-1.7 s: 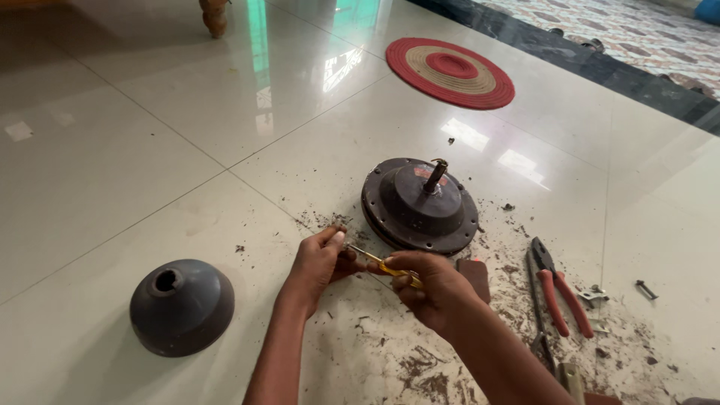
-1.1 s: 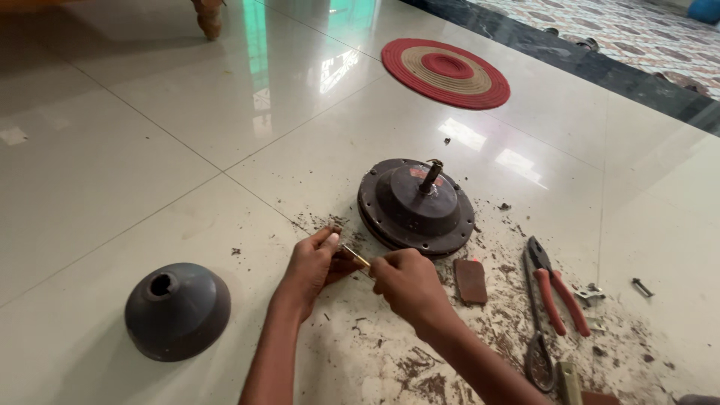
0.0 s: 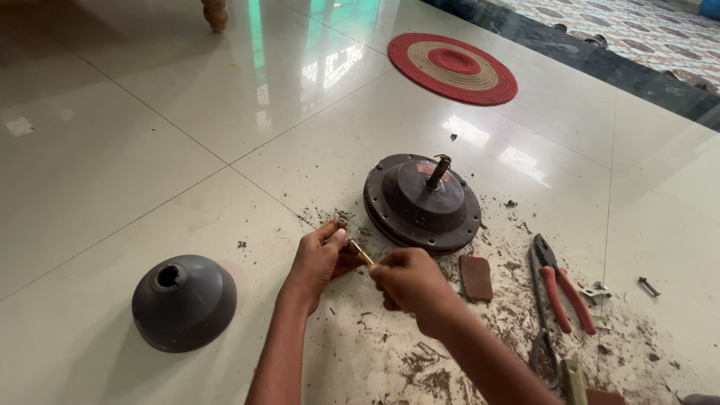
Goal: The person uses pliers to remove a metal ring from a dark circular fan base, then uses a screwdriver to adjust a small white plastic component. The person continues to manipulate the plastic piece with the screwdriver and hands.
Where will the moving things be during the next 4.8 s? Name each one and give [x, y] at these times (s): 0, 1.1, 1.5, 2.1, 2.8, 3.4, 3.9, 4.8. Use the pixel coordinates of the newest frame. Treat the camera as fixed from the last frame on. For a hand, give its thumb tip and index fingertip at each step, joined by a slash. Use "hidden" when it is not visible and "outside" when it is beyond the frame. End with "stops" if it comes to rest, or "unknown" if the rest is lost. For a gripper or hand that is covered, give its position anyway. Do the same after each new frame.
yellow-handled screwdriver: [370, 263] [376, 261] [373, 260] [382, 270] [372, 268] [380, 280] [383, 271] [381, 285]
left hand: [339, 232]/[343, 223] [337, 232]/[345, 224] [338, 232]/[346, 223] [341, 236]/[348, 225] [340, 231]/[349, 225] [342, 231]/[349, 223] [344, 232]/[350, 222] [345, 239]/[353, 209]
right hand: [373, 274]/[374, 281] [378, 267]/[380, 257] [381, 265]/[386, 290] [387, 276]/[390, 269] [371, 274]/[381, 271] [369, 268]/[361, 273] [372, 283]/[385, 271] [375, 296]/[379, 288]

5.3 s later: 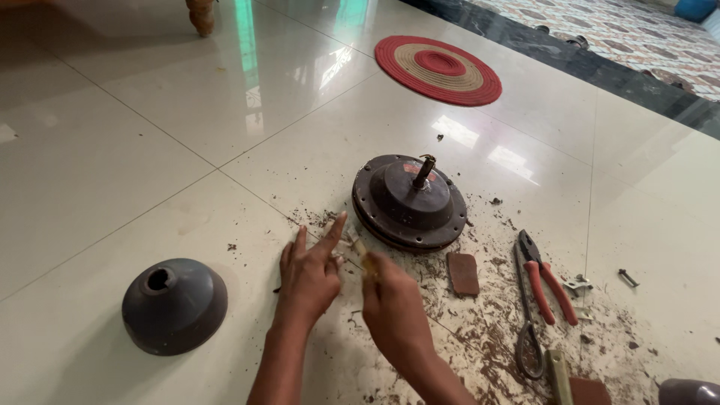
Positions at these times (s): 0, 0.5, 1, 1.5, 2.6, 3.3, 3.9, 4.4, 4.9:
yellow-handled screwdriver: [368, 264] [361, 273] [360, 274] [367, 270] [359, 269] [357, 269] [357, 263] [351, 262] [364, 276]
small white plastic connector: [340, 250] [335, 250] [333, 252] [320, 226] [323, 239] [319, 244] [323, 247] stops
left hand: [334, 255]/[343, 211] [334, 256]/[336, 210] [329, 251]/[332, 210] [327, 225]/[328, 213] [319, 232]/[326, 233] [317, 239]/[322, 240] [321, 244]/[328, 245] stops
right hand: [362, 266]/[360, 252] [362, 282]/[362, 263] [360, 282]/[355, 263] [365, 280]/[368, 258] [360, 275]/[356, 266] [363, 265]/[354, 277] [367, 262]/[371, 253] [373, 272]/[353, 259] [369, 272]/[361, 292]

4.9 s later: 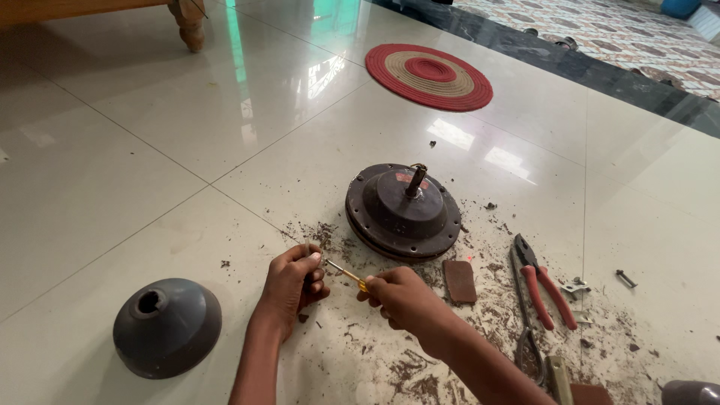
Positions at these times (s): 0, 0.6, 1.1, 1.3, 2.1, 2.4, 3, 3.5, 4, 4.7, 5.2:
yellow-handled screwdriver: [362, 286] [368, 282] [360, 288] [367, 287] [367, 290] [368, 292] [370, 283] [364, 273] [371, 266] [354, 284] [351, 292]
small white plastic connector: [321, 259] [322, 259] [322, 257] [320, 256] [316, 254] [314, 256] [314, 248] [313, 232] [313, 231] [309, 240] [304, 251]
left hand: [317, 254]/[322, 255] [321, 256]/[327, 255] [319, 256]/[326, 255] [321, 256]/[327, 255] [321, 256]/[325, 254] [321, 257]/[323, 256] [321, 251]/[322, 250] [320, 238]/[325, 237] [326, 238]/[329, 237] [319, 244]/[320, 245] [311, 254]/[315, 254]
right hand: [367, 282]/[359, 302] [381, 281]/[374, 282] [360, 297]/[368, 297] [364, 297]/[373, 288] [369, 294]/[363, 285] [370, 308]/[372, 285] [376, 289]/[371, 292] [365, 288]/[374, 279] [360, 277]/[354, 271] [352, 298]/[349, 294] [350, 303]/[346, 300]

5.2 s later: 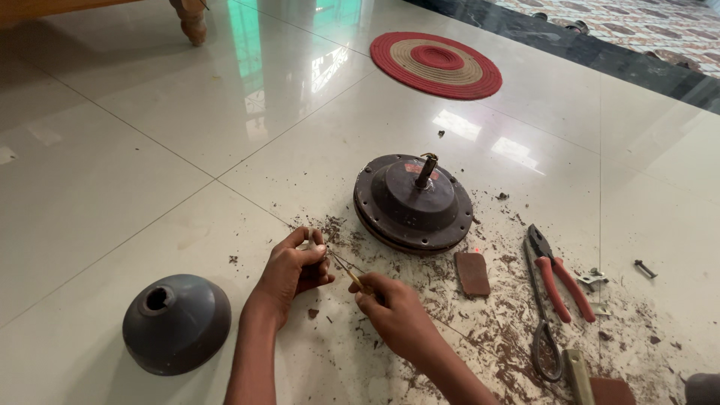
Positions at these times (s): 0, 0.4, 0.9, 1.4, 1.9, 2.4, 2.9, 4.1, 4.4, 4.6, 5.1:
yellow-handled screwdriver: [360, 286] [361, 285] [361, 286] [356, 272] [358, 269] [360, 268] [358, 267] [360, 266] [366, 267] stops
small white plastic connector: [312, 245] [313, 245] [312, 244] [313, 240] [303, 232] [301, 235] [300, 237] [299, 237] [301, 238] stops
left hand: [319, 248]/[323, 248] [321, 248]/[325, 248] [321, 250]/[325, 248] [324, 244]/[324, 243] [313, 237]/[312, 236] [311, 240]/[309, 239] [310, 240]/[308, 241] [308, 241]/[306, 242] [312, 243]/[311, 244] stops
right hand: [359, 297]/[355, 293] [359, 296]/[356, 291] [359, 294]/[357, 287] [358, 292]/[357, 279] [368, 274]/[361, 289] [358, 279]/[367, 271] [363, 279]/[362, 270] [370, 277]/[371, 275] [373, 276]/[377, 269] [367, 279]/[374, 273] [376, 278]/[377, 267]

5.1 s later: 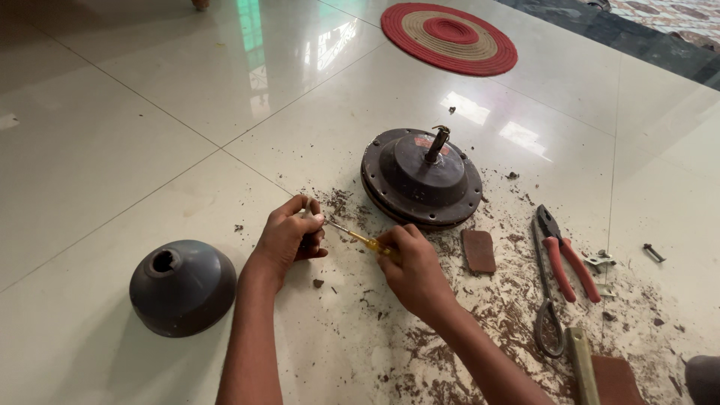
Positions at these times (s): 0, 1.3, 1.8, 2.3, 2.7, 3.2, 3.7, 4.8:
yellow-handled screwdriver: [372, 244] [373, 216] [354, 248] [376, 228] [358, 240] [366, 239] [390, 188] [370, 231]
small white plastic connector: [311, 214] [310, 215] [319, 217] [326, 221] stops
left hand: [321, 218]/[321, 219] [315, 222]/[322, 198] [322, 228]/[321, 195] [326, 225]/[325, 192] [328, 231]/[330, 195] [331, 231]/[328, 196] [323, 230]/[319, 196] [319, 234]/[317, 194]
right hand: [379, 255]/[381, 244] [380, 228]/[369, 239] [353, 251]/[363, 259] [376, 237]/[383, 245] [359, 243]/[374, 254] [368, 240]/[374, 255] [391, 213]/[388, 219] [372, 240]/[376, 254]

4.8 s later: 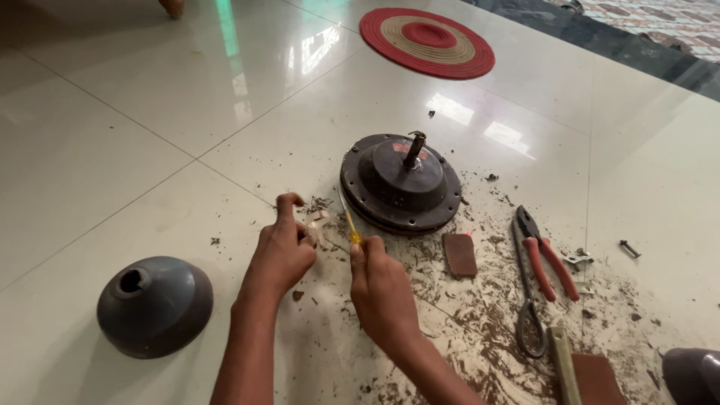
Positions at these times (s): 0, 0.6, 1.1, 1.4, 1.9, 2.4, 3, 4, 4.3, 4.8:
yellow-handled screwdriver: [354, 237] [343, 249] [350, 214] [353, 268] [351, 300] stops
small white plastic connector: [312, 230] [299, 219] [299, 231] [278, 220] [284, 221] [285, 223] [281, 224] hidden hidden [272, 226]
short thin wire: hidden [324, 239] [330, 242] [344, 252] [336, 246] [325, 239] [302, 249] [329, 242] [330, 232] [328, 224]
left hand: [303, 242]/[299, 202] [306, 224]/[302, 209] [307, 229]/[305, 235] [289, 221]/[285, 209] [277, 221]/[290, 209] [277, 221]/[285, 219] [270, 221]/[279, 220] [323, 243]/[325, 248] [325, 232]/[331, 236] [320, 221]/[330, 234]
right hand: [356, 246]/[361, 261] [345, 256]/[345, 266] [349, 227]/[351, 237] [357, 274]/[364, 290] [324, 238]/[329, 239] [341, 257]/[335, 266] [318, 255]/[307, 252] [333, 243]/[329, 250] [336, 234]/[330, 245] [331, 225]/[326, 233]

